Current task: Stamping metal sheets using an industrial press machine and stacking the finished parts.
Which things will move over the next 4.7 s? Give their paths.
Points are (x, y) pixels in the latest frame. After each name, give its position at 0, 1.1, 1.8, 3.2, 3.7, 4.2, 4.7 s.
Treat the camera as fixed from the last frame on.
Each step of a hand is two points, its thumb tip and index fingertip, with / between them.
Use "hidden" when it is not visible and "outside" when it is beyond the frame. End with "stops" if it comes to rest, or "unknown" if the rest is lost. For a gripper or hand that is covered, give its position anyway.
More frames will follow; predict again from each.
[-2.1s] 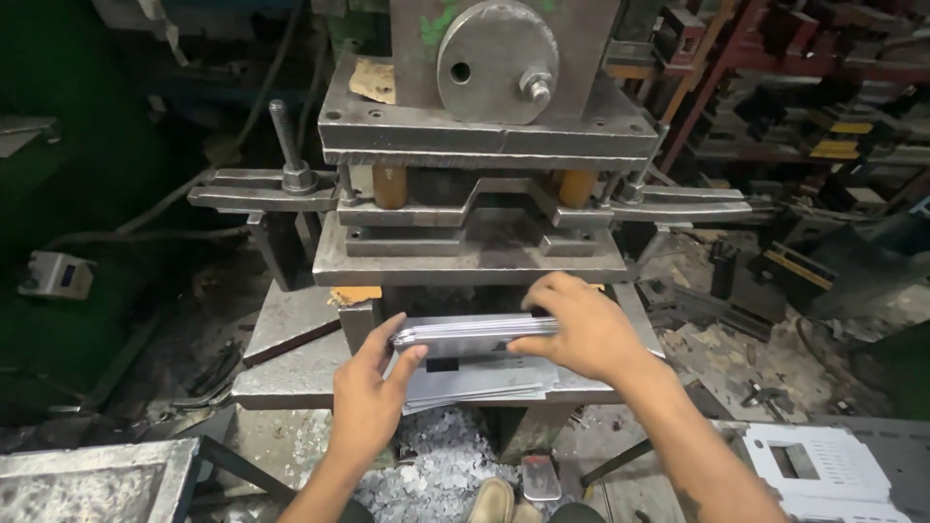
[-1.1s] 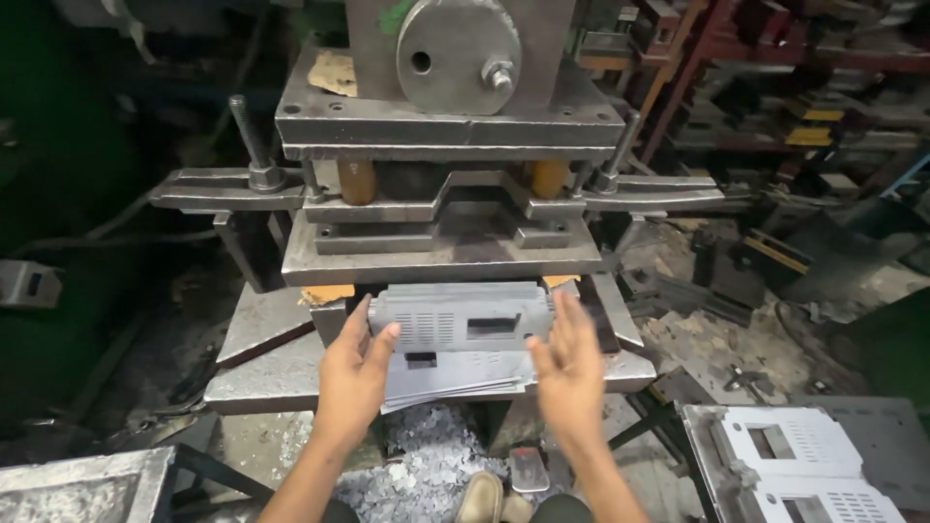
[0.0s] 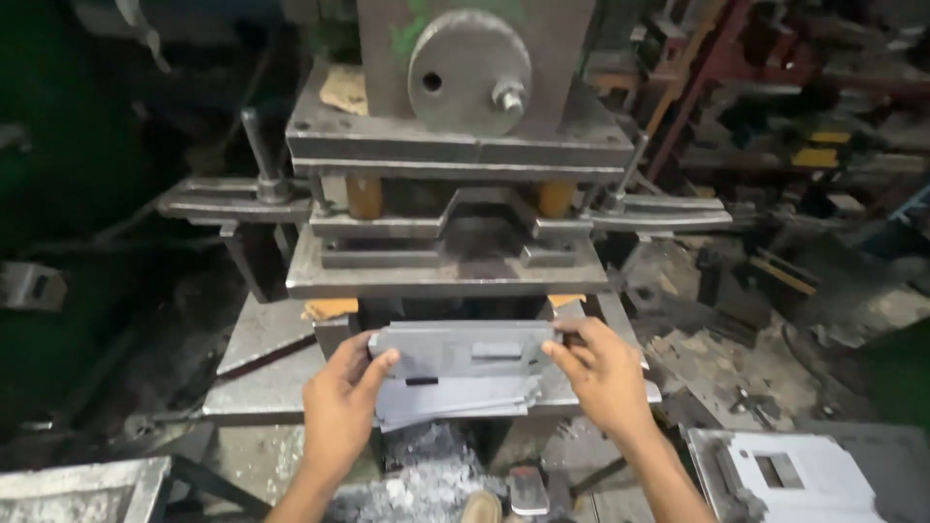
stack of slotted metal plates: (462, 350) (468, 341) (466, 344) (454, 342) (455, 342) (638, 448) outside
left hand: (392, 352)/(380, 333) (394, 346)/(383, 328) (395, 346)/(383, 331) (391, 345)/(386, 332) (394, 347)/(386, 330) (599, 395)/(598, 352) outside/(740, 473)
right hand: (548, 347)/(556, 325) (543, 350)/(556, 328) (542, 351)/(556, 329) (439, 357)/(464, 331) (440, 354)/(464, 331) (608, 441)/(606, 428) outside

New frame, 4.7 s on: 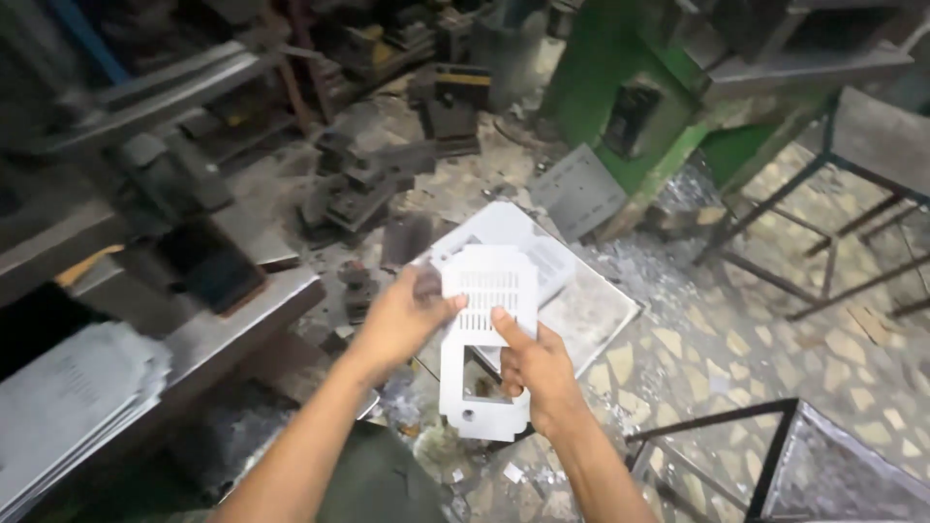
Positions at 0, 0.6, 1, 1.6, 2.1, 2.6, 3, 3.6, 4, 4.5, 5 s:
stack of slotted metal plates: (488, 338) (553, 382) (558, 353) (534, 343) (532, 340) (543, 351) (543, 351) hidden hidden hidden hidden
stack of slotted metal plates: (65, 407) (65, 407) (65, 407) (65, 407) (65, 407) (65, 407) (65, 407) (115, 352) (89, 374) (101, 411) (145, 413)
left hand: (462, 303)/(439, 275) (502, 376)/(496, 362) (505, 393)/(489, 384) (483, 375)/(473, 377) (475, 368)/(475, 375) (457, 388)/(461, 390) (223, 333)/(247, 329) (51, 348)/(46, 333) (46, 369)/(21, 357) (39, 420)/(21, 426) (62, 462)/(109, 458)
right hand: (493, 317)/(493, 334) (575, 362)/(566, 381) (577, 339)/(562, 352) (545, 338)/(563, 378) (561, 348)/(560, 353) (528, 367)/(555, 366) (396, 370)/(426, 347) (130, 409)/(139, 411) (107, 404)/(113, 424) (116, 379)/(118, 386) (136, 351)/(137, 389)

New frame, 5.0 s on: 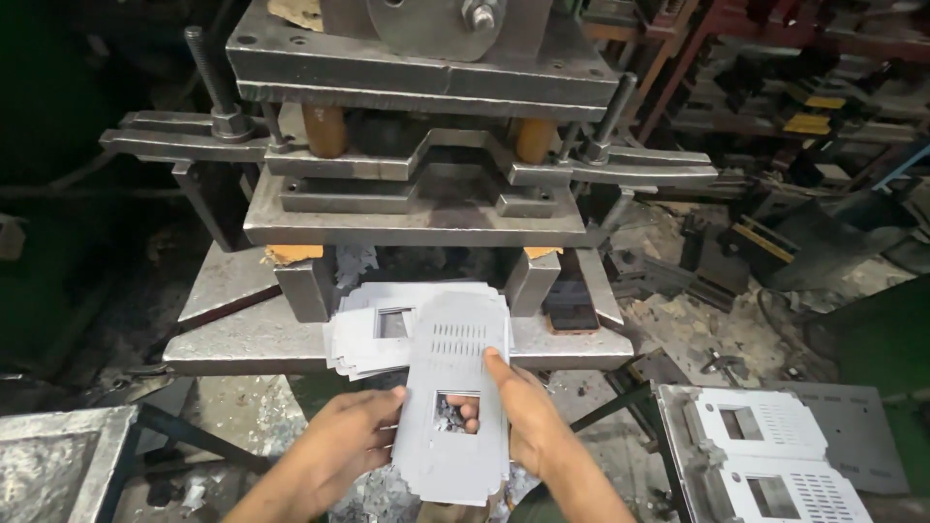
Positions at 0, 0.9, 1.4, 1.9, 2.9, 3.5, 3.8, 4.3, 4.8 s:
stack of slotted metal plates: (456, 395) (420, 320) (440, 312) (445, 308) (450, 316) stops
left hand: (403, 394)/(414, 408) (371, 334)/(319, 304) (371, 316)/(346, 289) (384, 328)/(341, 292) (386, 316)/(364, 288) (384, 315)/(351, 285) (385, 319)/(356, 291) (382, 313)/(362, 287) (378, 314)/(362, 286)
right hand: (489, 351)/(463, 374) (425, 336)/(437, 302) (514, 318)/(534, 282) (498, 333)/(536, 288) (515, 330)/(538, 299) (553, 314)/(545, 337) (550, 309)/(541, 305) (536, 331)/(545, 295) (536, 329)/(541, 312)

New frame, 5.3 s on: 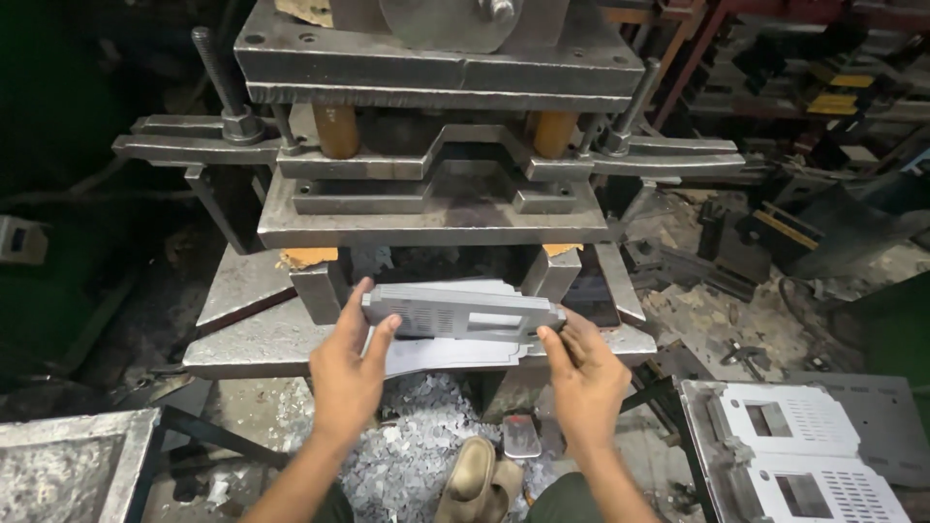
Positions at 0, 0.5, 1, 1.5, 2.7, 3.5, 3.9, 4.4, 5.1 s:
stack of slotted metal plates: (464, 317) (455, 317) (449, 309) (547, 335) outside outside outside outside outside
left hand: (396, 320)/(366, 283) (386, 325)/(381, 304) (380, 320)/(378, 298) (462, 315)/(452, 278) outside/(635, 507) outside/(636, 503) outside/(642, 517) outside outside
right hand: (546, 331)/(559, 309) (489, 334)/(498, 272) (429, 320)/(454, 292) (515, 343)/(551, 331) outside outside outside outside outside

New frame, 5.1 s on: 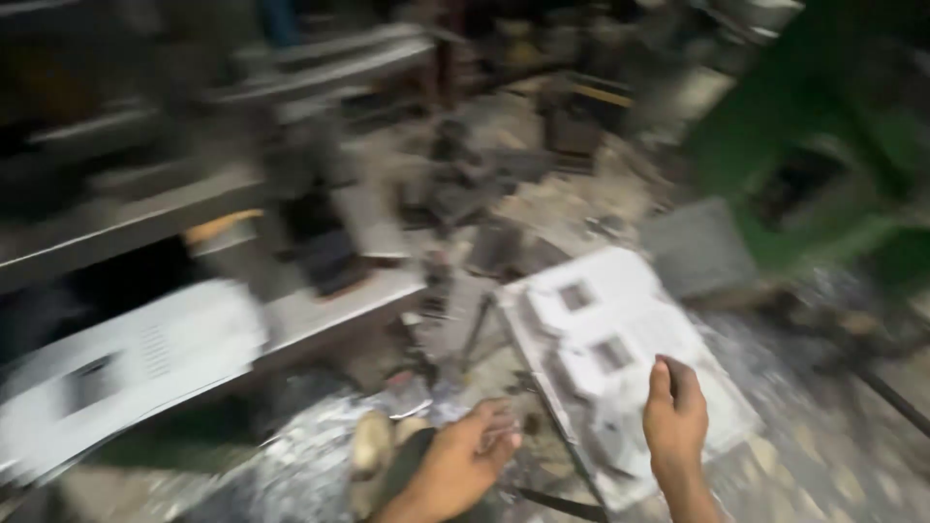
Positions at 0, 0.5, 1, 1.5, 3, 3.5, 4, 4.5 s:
stack of slotted metal plates: (128, 373) (128, 373) (136, 376) (147, 403) (21, 328) (27, 338) (46, 335) (65, 329)
left hand: (510, 436)/(502, 405) (159, 362)/(147, 332) (182, 347)/(156, 333) (174, 390)/(162, 391) (111, 380)/(40, 386) (96, 357)/(26, 326) (104, 354)/(43, 328) (110, 346)/(36, 323)
right hand: (656, 366)/(657, 361) (365, 380)/(352, 383) (242, 368)/(240, 381) (245, 353)/(245, 364) (170, 331)/(159, 285) (166, 341)/(171, 298) (246, 296)/(255, 243) (243, 306)/(272, 243)

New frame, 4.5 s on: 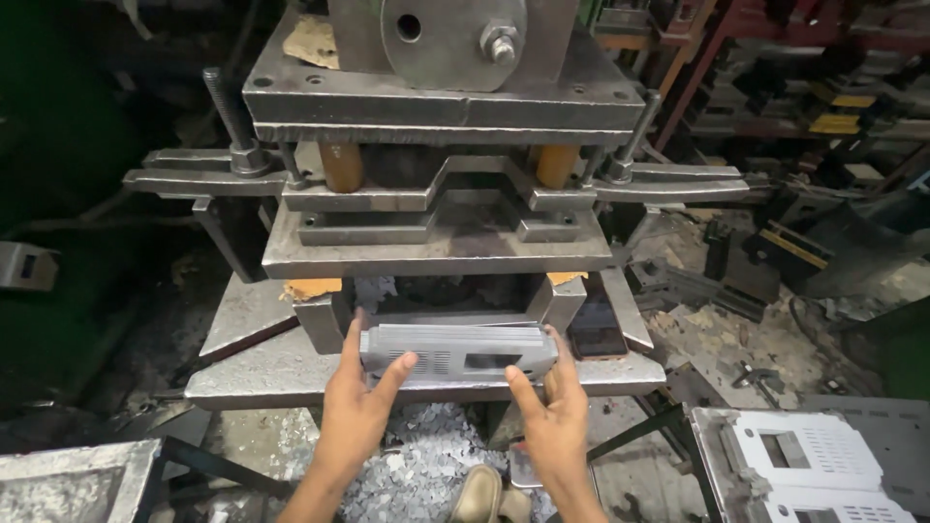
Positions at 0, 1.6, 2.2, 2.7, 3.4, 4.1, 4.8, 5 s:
left hand: (412, 359)/(361, 313) (398, 365)/(387, 343) (407, 362)/(370, 320) (403, 367)/(367, 324) (399, 364)/(384, 341) (414, 361)/(399, 331) (408, 359)/(392, 343) (409, 361)/(392, 346)
right hand: (512, 373)/(544, 329) (767, 355)/(785, 278) (498, 375)/(532, 337) (507, 367)/(552, 323) (533, 371)/(536, 348) (542, 370)/(549, 346) stops

